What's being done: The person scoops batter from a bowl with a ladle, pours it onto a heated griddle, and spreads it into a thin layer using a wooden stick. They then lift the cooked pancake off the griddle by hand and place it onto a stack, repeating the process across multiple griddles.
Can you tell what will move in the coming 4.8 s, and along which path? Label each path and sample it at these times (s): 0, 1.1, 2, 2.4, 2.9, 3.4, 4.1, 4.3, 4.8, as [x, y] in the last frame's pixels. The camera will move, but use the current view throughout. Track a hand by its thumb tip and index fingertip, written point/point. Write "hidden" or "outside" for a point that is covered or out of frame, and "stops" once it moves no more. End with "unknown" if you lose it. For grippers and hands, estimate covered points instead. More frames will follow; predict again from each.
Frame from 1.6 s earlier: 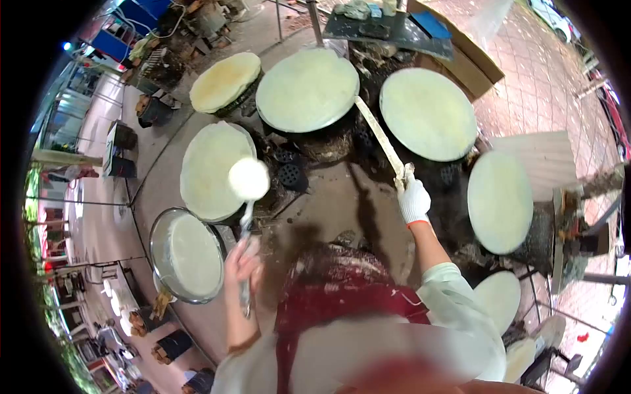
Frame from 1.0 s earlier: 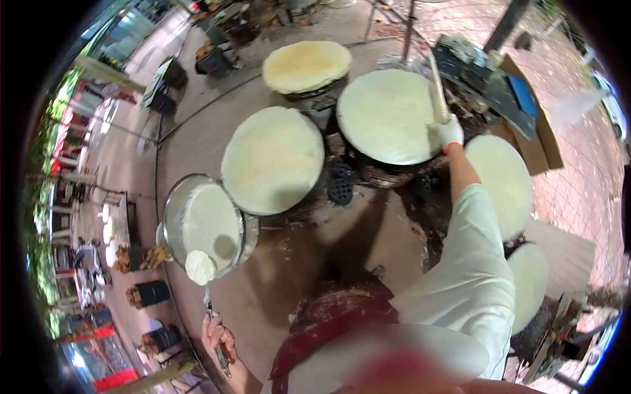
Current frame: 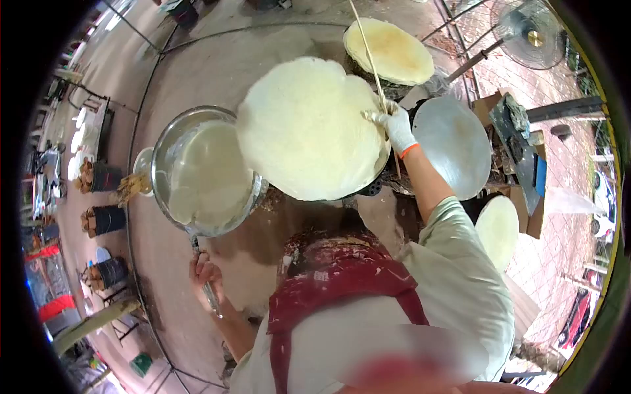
metal ladle: [194, 241] [224, 174] [346, 108] [352, 116] [269, 91] [228, 161] [248, 210] [252, 216] [251, 192]
flat wooden spreading stick: [376, 79] [393, 35] [360, 59] [374, 76] [354, 135] [352, 126] [335, 134] [351, 125] [337, 139]
large thin round pancake: [314, 128] [341, 113] [390, 51] stops
left hand: [191, 255]/[198, 252] [222, 199]/[235, 195] [353, 129]/[361, 137] [357, 140]/[349, 136] [291, 125]/[285, 120] [249, 188]/[252, 186] [266, 227]/[270, 231] [272, 232]/[275, 240] [267, 205]/[270, 213]
right hand: [368, 113]/[373, 102] [388, 63]/[384, 56] [382, 62]/[375, 50] [403, 102]/[402, 92] [364, 159]/[359, 160] [371, 159]/[374, 158] [374, 151]/[367, 147] [378, 132]/[371, 129] [375, 143]/[366, 142]

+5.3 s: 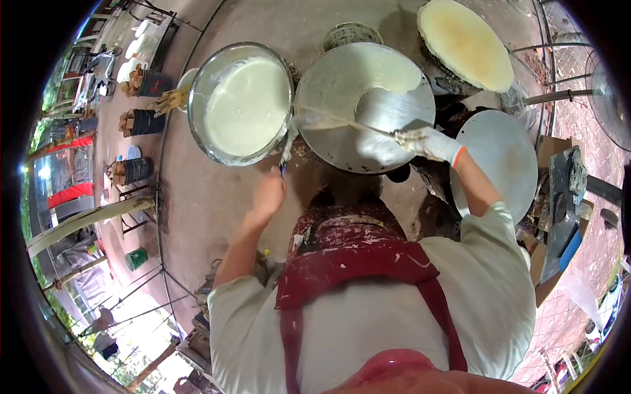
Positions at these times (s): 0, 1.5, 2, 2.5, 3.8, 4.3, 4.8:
metal ladle: [286, 153] [238, 200] [251, 205] [252, 213] [349, 116] [329, 158] [294, 150]
flat wooden spreading stick: [365, 128] [373, 170] [404, 166] [385, 74] [427, 167] [379, 175] [382, 154]
left hand: [281, 177]/[277, 173] [251, 217]/[254, 219] [264, 219]/[266, 222] [265, 229]/[265, 232] [351, 128]/[345, 137] [337, 164]/[334, 169] [275, 173]/[274, 174]
right hand: [405, 147]/[397, 140] [384, 196]/[389, 195] [416, 191]/[426, 177] [407, 116]/[411, 101] [424, 213]/[429, 202] [391, 208]/[388, 204] [387, 203]/[388, 195]

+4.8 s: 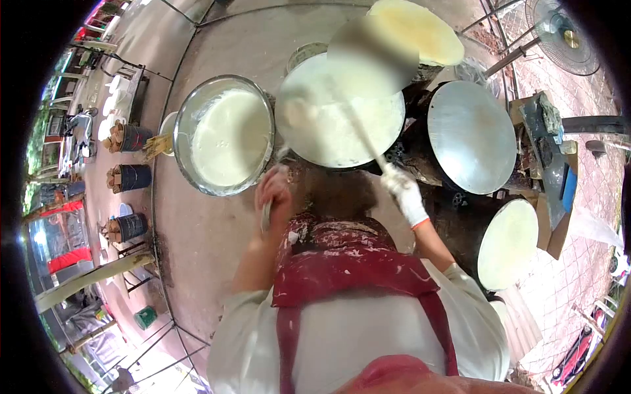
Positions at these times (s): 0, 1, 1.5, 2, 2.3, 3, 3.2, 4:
metal ladle: [284, 150] [239, 151] [219, 207] [101, 186] [128, 165] [485, 166] [525, 159] [457, 76]
flat wooden spreading stick: [365, 140] [282, 189] [242, 242] [260, 234] [301, 229] [475, 224] [511, 203] [502, 171]
left hand: [271, 175]/[269, 175] [228, 158]/[225, 161] [218, 209]/[217, 217] [103, 191]/[104, 200] [133, 170]/[136, 178] [482, 162]/[479, 178] [522, 163]/[518, 173] [454, 100]/[448, 106]
right hand: [382, 183]/[381, 177] [271, 240]/[283, 232] [249, 278]/[252, 270] [264, 286]/[274, 274] [291, 279]/[307, 269] [450, 267]/[457, 259] [490, 242]/[496, 237] [491, 194]/[490, 193]

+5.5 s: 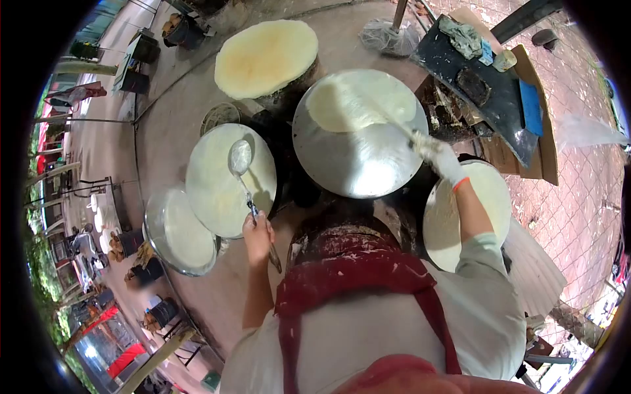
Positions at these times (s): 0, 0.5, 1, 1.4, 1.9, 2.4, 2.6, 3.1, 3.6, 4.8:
metal ladle: [247, 194] [255, 180] [289, 152] [308, 204] [218, 185] [213, 209] [220, 213] [254, 219] [274, 220] [330, 174]
flat wooden spreading stick: [396, 122] [376, 123] [366, 132] [389, 179] [303, 161] [322, 188] [372, 182] [391, 173] [399, 183] [422, 188]
left hand: [261, 213]/[265, 220] [266, 196]/[267, 205] [286, 177]/[279, 177] [292, 232]/[285, 230] [222, 219]/[222, 217] [222, 235]/[223, 237] [230, 236]/[231, 239] [265, 240]/[265, 246] [283, 243]/[285, 246] [336, 193]/[331, 200]
right hand: [417, 150]/[412, 140] [406, 139]/[400, 128] [402, 148]/[393, 141] [403, 222]/[399, 214] [296, 176]/[302, 181] [322, 207]/[332, 211] [364, 202]/[368, 210] [394, 203]/[395, 209] [404, 205]/[408, 204] [425, 215]/[420, 208]

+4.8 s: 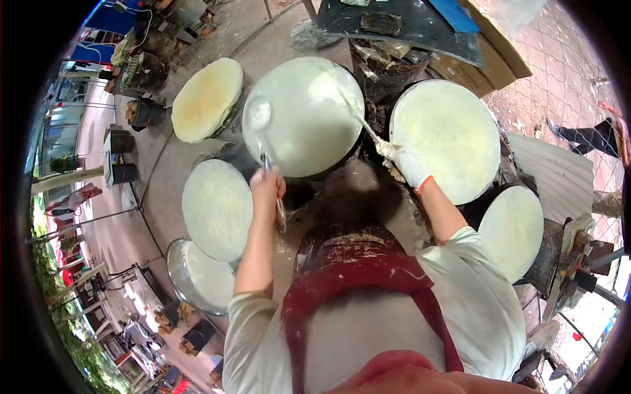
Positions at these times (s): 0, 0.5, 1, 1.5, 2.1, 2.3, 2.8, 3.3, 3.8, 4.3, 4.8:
metal ladle: [264, 153] [290, 106] [282, 150] [243, 144] [292, 197] [374, 246] [484, 330] [481, 367] [474, 363] [493, 367] [476, 350]
flat wooden spreading stick: [367, 128] [367, 136] [327, 145] [332, 144] [414, 265] [443, 303] [453, 365] [441, 378] [443, 366] [453, 374] [450, 352]
left hand: [277, 167]/[277, 174] [297, 114]/[295, 122] [292, 153]/[290, 157] [237, 170]/[244, 170] [275, 201]/[283, 213] [348, 247]/[356, 259] [472, 333]/[471, 340] [476, 367]/[472, 369] [471, 365]/[471, 364] [486, 365]/[479, 370] [470, 351]/[460, 355]
right hand: [383, 150]/[378, 148] [389, 175]/[388, 167] [354, 180]/[353, 174] [347, 179]/[351, 168] [394, 305]/[407, 299] [413, 329]/[422, 325] [425, 373]/[429, 377] [415, 381]/[415, 385] [419, 371]/[420, 371] [426, 381]/[428, 377] [424, 363]/[428, 361]

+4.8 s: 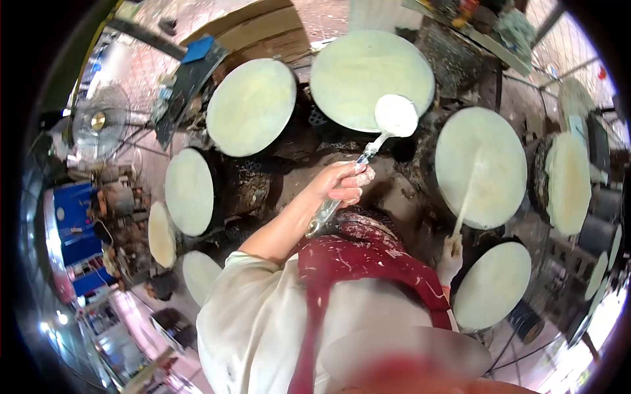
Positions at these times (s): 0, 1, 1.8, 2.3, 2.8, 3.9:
metal ladle: [369, 153] [180, 261] [196, 282] [212, 289] [204, 254] [301, 245]
flat wooden spreading stick: [466, 202] [142, 335] [157, 349] [187, 238] [279, 182] [409, 243]
left hand: [363, 162]/[348, 178] [206, 288]/[209, 289] [219, 299]/[221, 298] [219, 307]/[224, 301] [199, 285]/[210, 275] [284, 257]/[296, 264]
right hand: [449, 241]/[458, 236] [163, 316]/[149, 312] [182, 320]/[169, 321] [218, 239]/[205, 220] [313, 209]/[317, 190] [405, 292]/[430, 281]

